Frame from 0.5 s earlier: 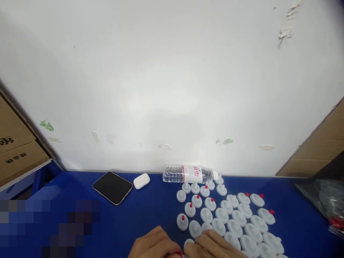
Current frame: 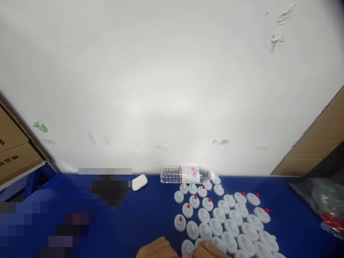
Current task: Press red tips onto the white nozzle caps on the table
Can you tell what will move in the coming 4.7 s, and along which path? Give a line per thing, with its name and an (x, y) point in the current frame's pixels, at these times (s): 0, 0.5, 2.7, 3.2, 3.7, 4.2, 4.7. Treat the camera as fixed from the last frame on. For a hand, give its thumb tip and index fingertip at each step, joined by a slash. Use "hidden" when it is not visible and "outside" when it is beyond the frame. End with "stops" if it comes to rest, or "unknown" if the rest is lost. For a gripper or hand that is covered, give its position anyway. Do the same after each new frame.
white nozzle cap: hidden (229, 208) (213, 196) stops

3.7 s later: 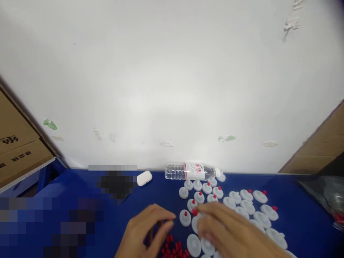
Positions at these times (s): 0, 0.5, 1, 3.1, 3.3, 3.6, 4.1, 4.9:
white nozzle cap: (220, 177) (220, 177) (222, 178) hidden hidden hidden hidden (225, 187)

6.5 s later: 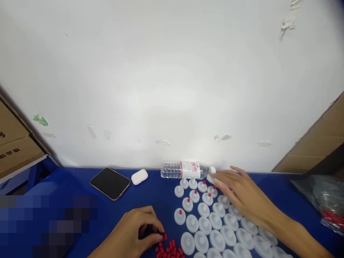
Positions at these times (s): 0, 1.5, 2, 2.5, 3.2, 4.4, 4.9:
white nozzle cap: (211, 178) hidden hidden (199, 223) (240, 183) stops
white nozzle cap: (193, 184) (193, 184) (193, 184) (193, 184) (193, 184) (198, 184) (184, 233)

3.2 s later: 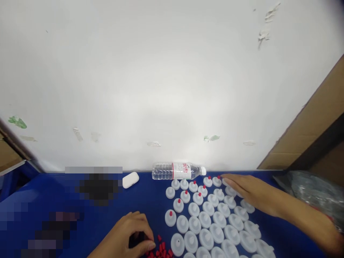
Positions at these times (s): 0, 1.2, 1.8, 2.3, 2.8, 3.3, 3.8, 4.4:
white nozzle cap: (184, 185) (188, 185) (173, 235) (178, 213) (182, 196) (184, 183) (182, 186) (182, 186)
left hand: (155, 241)/(152, 249) (148, 207)/(147, 220) (158, 222)/(160, 230) unknown
right hand: (225, 180)/(219, 177) (191, 191)/(186, 183) (172, 238)/(168, 240) unknown

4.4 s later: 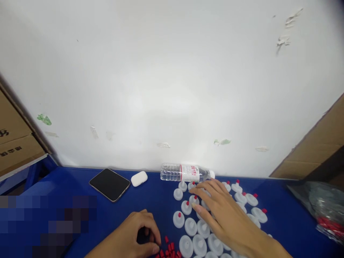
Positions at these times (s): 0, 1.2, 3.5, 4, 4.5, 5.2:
white nozzle cap: (182, 186) (172, 221) hidden hidden (169, 209) (155, 206)
left hand: (159, 251)/(160, 249) (158, 204)/(163, 210) unknown
right hand: (195, 207)/(188, 193) (173, 230)/(164, 235) unknown

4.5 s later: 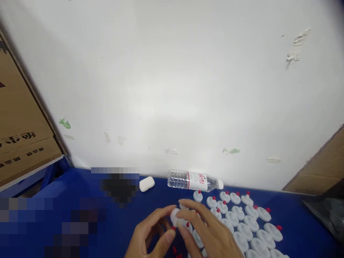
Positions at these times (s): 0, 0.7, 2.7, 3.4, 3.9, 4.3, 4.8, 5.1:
white nozzle cap: (177, 217) (162, 213) stops
white nozzle cap: (183, 205) (183, 202) (173, 227) (170, 236) stops
white nozzle cap: hidden hidden hidden (193, 222) (192, 217) (195, 198) (204, 190) (208, 196)
left hand: (171, 223)/(172, 206) (168, 238)/(176, 244) (162, 226)/(172, 226) (167, 247)/outside (159, 244)/(161, 252) (154, 217)/(150, 235) outside outside
right hand: (186, 223)/(179, 208) (183, 223)/(180, 201) (196, 224)/(191, 214) (203, 218)/(204, 223) (208, 216)/(209, 221) (214, 200)/(215, 209) (210, 186)/(201, 199) (211, 188)/(204, 206)

